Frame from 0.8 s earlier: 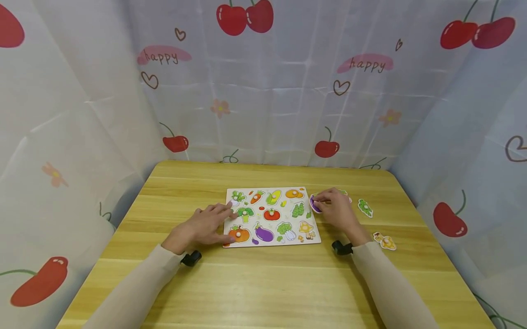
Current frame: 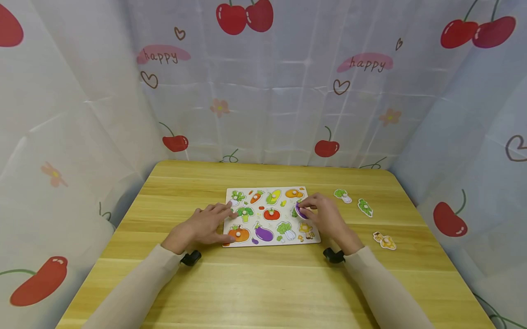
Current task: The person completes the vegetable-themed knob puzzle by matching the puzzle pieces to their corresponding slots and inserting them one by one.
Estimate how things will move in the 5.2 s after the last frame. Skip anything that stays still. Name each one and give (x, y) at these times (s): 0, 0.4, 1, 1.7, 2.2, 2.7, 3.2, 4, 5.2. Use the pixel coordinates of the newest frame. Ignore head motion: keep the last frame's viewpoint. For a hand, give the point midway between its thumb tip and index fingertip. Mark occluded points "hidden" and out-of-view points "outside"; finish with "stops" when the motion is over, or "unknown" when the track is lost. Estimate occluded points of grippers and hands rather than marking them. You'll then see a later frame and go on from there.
purple eggplant puzzle piece: (302, 211) (294, 216) (280, 224) (264, 234) stops
right hand: (302, 210) (293, 216) (279, 225) (264, 233) (261, 233) (261, 233) (260, 233) (273, 229) (318, 206)

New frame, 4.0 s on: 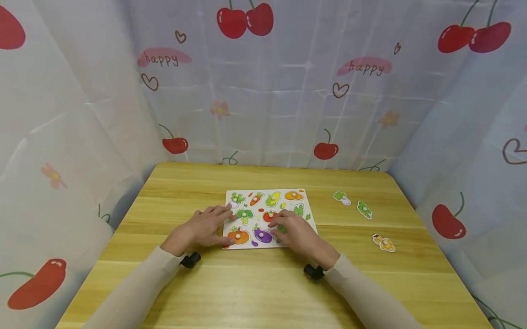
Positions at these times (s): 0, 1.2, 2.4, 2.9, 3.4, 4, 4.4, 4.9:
green and white cabbage puzzle piece: (342, 198) (342, 198) (338, 200) (338, 202) (335, 202) (326, 204) (317, 207) (300, 215)
right hand: (272, 231) (317, 208) (342, 200) (340, 202) (339, 202) (330, 205) (320, 209) (305, 218)

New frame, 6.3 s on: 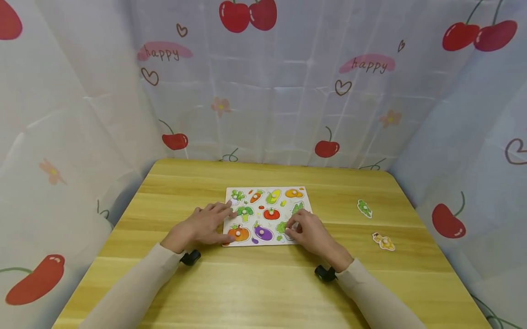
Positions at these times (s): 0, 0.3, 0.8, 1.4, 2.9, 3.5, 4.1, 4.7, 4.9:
green pea pod puzzle piece: (365, 208) (365, 208) (365, 208) (365, 208) (365, 208) (362, 207) (343, 209) (341, 209) (339, 211)
right hand: (289, 232) (288, 233) (287, 232) (292, 232) (347, 203) (357, 205) (345, 207) stops

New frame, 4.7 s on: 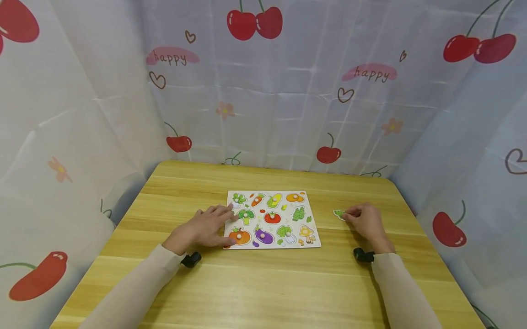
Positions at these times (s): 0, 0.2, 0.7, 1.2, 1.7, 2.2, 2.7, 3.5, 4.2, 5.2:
green pea pod puzzle piece: (342, 215) (339, 216) (332, 215) (323, 214) (313, 215) (304, 215) (300, 215) stops
right hand: (347, 216) (345, 216) (337, 214) (327, 213) (316, 213) (307, 213) (302, 213) stops

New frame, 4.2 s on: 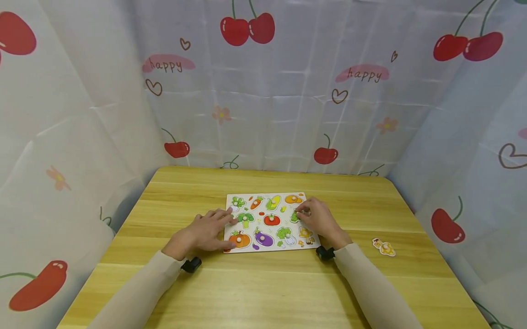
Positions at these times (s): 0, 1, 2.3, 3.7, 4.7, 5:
yellow-orange mushroom puzzle piece: (384, 247) (384, 247) hidden (378, 242) (365, 237) (360, 236)
right hand: (299, 214) (298, 214) (345, 224) (380, 243) (367, 237) (359, 235)

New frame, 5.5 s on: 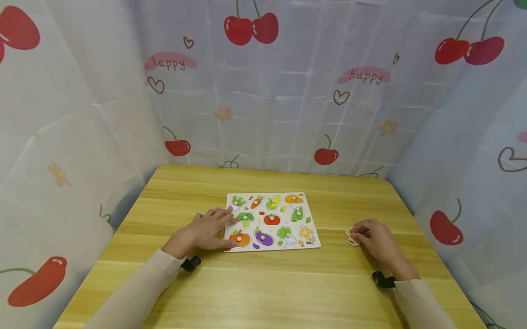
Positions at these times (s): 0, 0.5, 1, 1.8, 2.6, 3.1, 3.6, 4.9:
yellow-orange mushroom puzzle piece: (353, 236) (346, 232) (337, 228) (322, 229) (311, 232) (307, 234) stops
right hand: (353, 235) (346, 230) (338, 227) (324, 227) (313, 231) (308, 233) stops

